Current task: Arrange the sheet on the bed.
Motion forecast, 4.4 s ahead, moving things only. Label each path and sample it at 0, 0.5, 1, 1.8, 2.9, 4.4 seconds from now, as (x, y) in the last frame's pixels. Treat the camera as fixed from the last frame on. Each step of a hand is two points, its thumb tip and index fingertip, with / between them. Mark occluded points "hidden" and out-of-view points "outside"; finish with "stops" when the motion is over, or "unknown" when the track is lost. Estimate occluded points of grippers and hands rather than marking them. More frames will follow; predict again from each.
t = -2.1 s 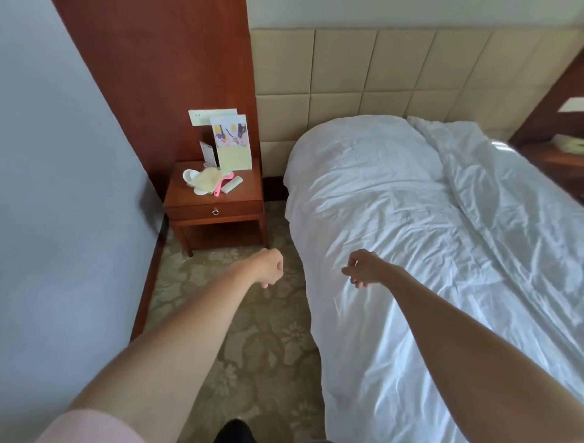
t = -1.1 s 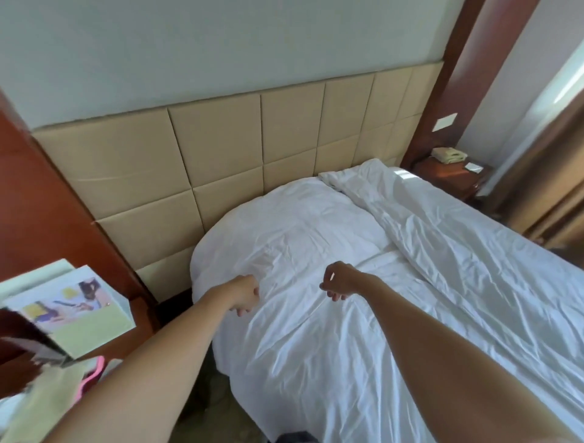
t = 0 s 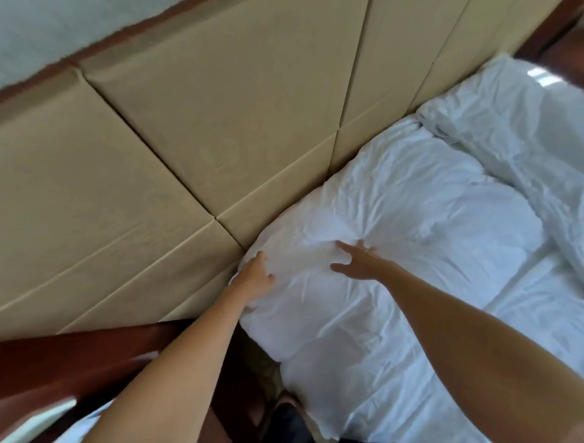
white quilt: (429, 237) (417, 242) (482, 272) outside outside outside
left hand: (273, 274)/(264, 258) (291, 264)/(278, 260) (343, 321)/(324, 269) outside/(544, 425) outside outside
right hand: (331, 265)/(340, 240) (326, 253)/(332, 250) (359, 252)/(361, 267) outside outside outside

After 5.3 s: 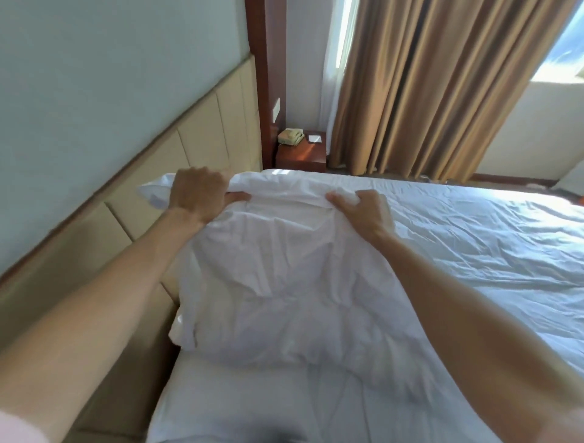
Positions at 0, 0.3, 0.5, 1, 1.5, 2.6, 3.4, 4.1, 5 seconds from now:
white quilt: (338, 283) (317, 244) (319, 220) (302, 167) (313, 193) (385, 273) stops
left hand: (253, 195)/(221, 183) (250, 154)/(220, 151) (244, 140)/(222, 139) (231, 101)/(222, 94) (244, 138)/(242, 129) (289, 267)/(287, 273) (514, 409)/(517, 416) outside outside
right hand: (331, 190)/(351, 214) (325, 151)/(340, 173) (324, 126)/(338, 151) (297, 86)/(308, 101) (311, 143)/(318, 146) (411, 264)/(420, 271) outside outside outside

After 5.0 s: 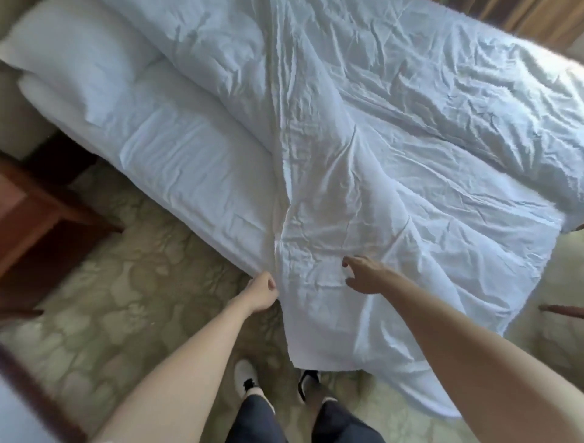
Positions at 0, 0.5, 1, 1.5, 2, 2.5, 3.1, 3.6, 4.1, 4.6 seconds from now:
white quilt: (374, 164) (358, 204) (395, 212) (557, 204) outside outside outside outside outside outside
left hand: (276, 289)/(274, 291) (303, 307)/(269, 295) (354, 349)/(343, 337) (534, 371)/(524, 372) outside outside outside outside outside outside
right hand: (348, 278)/(346, 264) (320, 294)/(322, 271) (326, 313)/(336, 319) (507, 304)/(493, 306) outside outside outside outside outside outside

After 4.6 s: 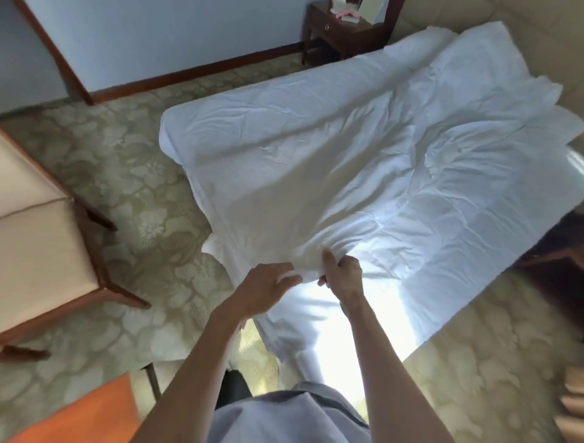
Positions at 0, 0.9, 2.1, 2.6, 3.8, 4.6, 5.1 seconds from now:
white quilt: (383, 178) (354, 176) stops
left hand: (301, 275)/(290, 286) (328, 425)/(324, 429) (544, 315)/(545, 324) (567, 222)/(562, 230) outside outside (569, 116)/(567, 121)
right hand: (329, 249)/(320, 278) (391, 395)/(392, 415) outside outside outside outside (573, 112)/(576, 113)

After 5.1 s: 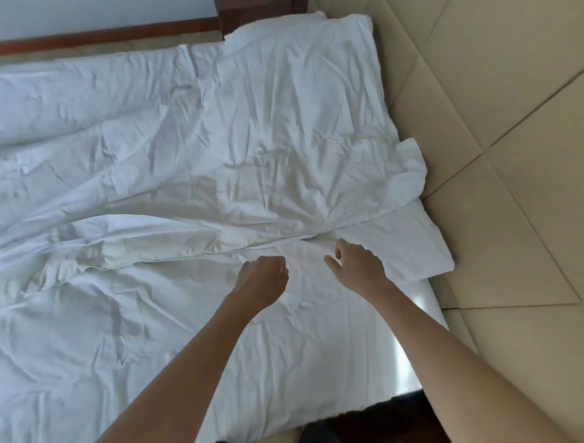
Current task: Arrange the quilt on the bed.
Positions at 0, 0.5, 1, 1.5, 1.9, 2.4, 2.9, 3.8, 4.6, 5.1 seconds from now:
white quilt: (201, 219) (243, 198) (254, 203) (282, 209) (286, 206) (307, 195) (305, 195) (279, 194) (118, 233) (33, 268)
left hand: (282, 266)/(277, 277) (297, 245)/(289, 219) (300, 237)/(300, 235) (360, 267)/(361, 265) (376, 278)/(366, 252) (401, 257)/(392, 239) (399, 255)/(397, 239) (350, 201)/(335, 187) (115, 238)/(119, 235) (42, 279)/(39, 282)
right hand: (329, 255)/(342, 258) (333, 233)/(326, 211) (343, 228)/(343, 222) (392, 254)/(415, 256) (411, 238)/(410, 238) (420, 232)/(423, 240) (415, 245)/(431, 259) (357, 254)/(374, 221) (145, 296)/(167, 242) (80, 320)/(83, 300)

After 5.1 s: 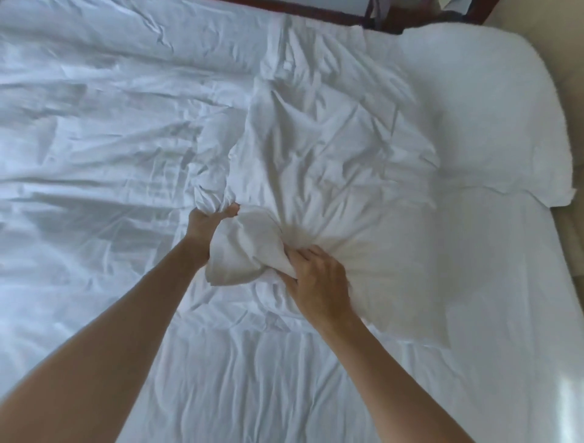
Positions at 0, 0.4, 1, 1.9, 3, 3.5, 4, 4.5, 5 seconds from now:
white quilt: (246, 192) (240, 196) (243, 191) (300, 186) (325, 150) (315, 145) (307, 151) (301, 176) (278, 206)
left hand: (238, 207)/(235, 208) (257, 267)/(231, 230) (237, 269)/(210, 219) (291, 272)/(309, 224) (336, 117)/(326, 97) (316, 145)/(321, 97) (315, 137)/(311, 118) (308, 175)/(294, 158) (283, 277)/(268, 235)
right hand: (280, 269)/(288, 247) (267, 291)/(265, 270) (336, 273)/(337, 235) (384, 288)/(387, 237) (372, 117)/(391, 91) (341, 146)/(360, 105) (335, 137)/(355, 118) (348, 180)/(365, 168) (332, 269)/(365, 244)

